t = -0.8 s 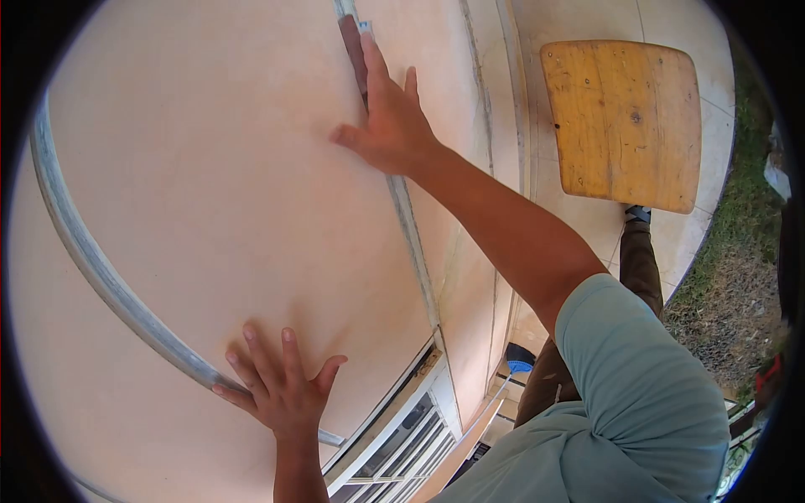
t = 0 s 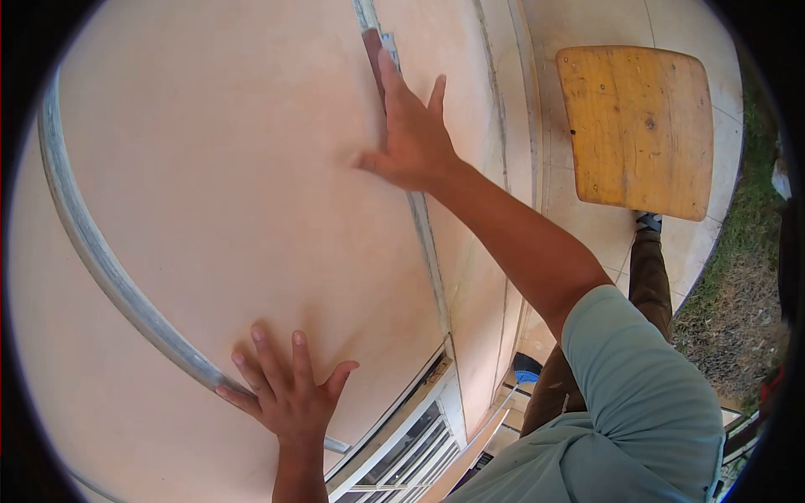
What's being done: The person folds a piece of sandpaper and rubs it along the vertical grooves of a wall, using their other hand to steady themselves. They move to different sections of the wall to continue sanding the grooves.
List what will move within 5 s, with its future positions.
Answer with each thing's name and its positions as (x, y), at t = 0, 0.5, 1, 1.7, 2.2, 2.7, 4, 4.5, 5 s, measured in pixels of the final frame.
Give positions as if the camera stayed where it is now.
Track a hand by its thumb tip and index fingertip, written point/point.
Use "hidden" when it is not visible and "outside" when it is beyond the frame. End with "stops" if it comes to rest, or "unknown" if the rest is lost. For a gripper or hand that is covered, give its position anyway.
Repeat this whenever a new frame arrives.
folded piece of sandpaper: (379, 63) (402, 140) (431, 256) (427, 262) (436, 294) (425, 245) (497, 267) hidden hidden
right hand: (338, 165)/(378, 51) (374, 249)/(387, 147) (411, 335)/(413, 263) (404, 315)/(428, 250) (415, 349)/(432, 291) (399, 315)/(421, 240) (490, 301)/(512, 236) unknown

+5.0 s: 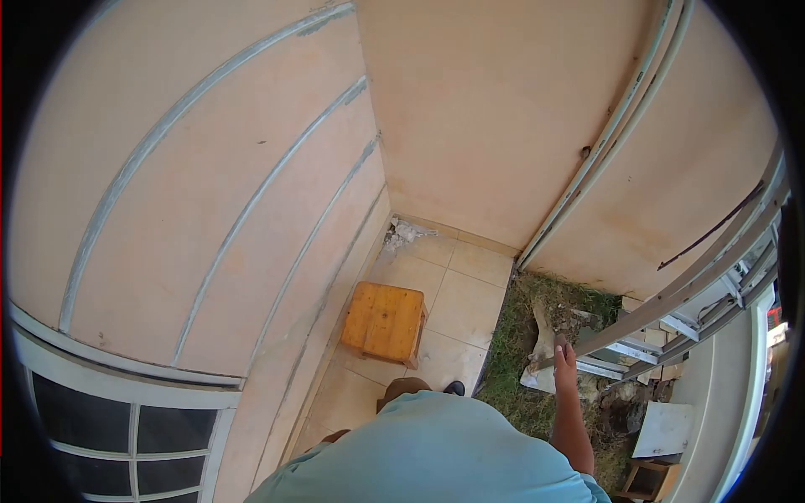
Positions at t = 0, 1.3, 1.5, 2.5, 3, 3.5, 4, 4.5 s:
folded piece of sandpaper: (561, 343) (456, 202) (432, 195) (373, 145) (372, 145) (355, 89) (367, 79) (351, 96)
left hand: (363, 430)/(356, 423) (374, 267)/(365, 264) (320, 164)/(319, 150) unknown
right hand: (557, 346)/(564, 341) (460, 200)/(458, 200) (432, 191)/(433, 189) (356, 150)/(374, 146) (359, 144)/(371, 149) (336, 104)/(355, 91) (340, 87)/(362, 78) (326, 108)/(344, 93)

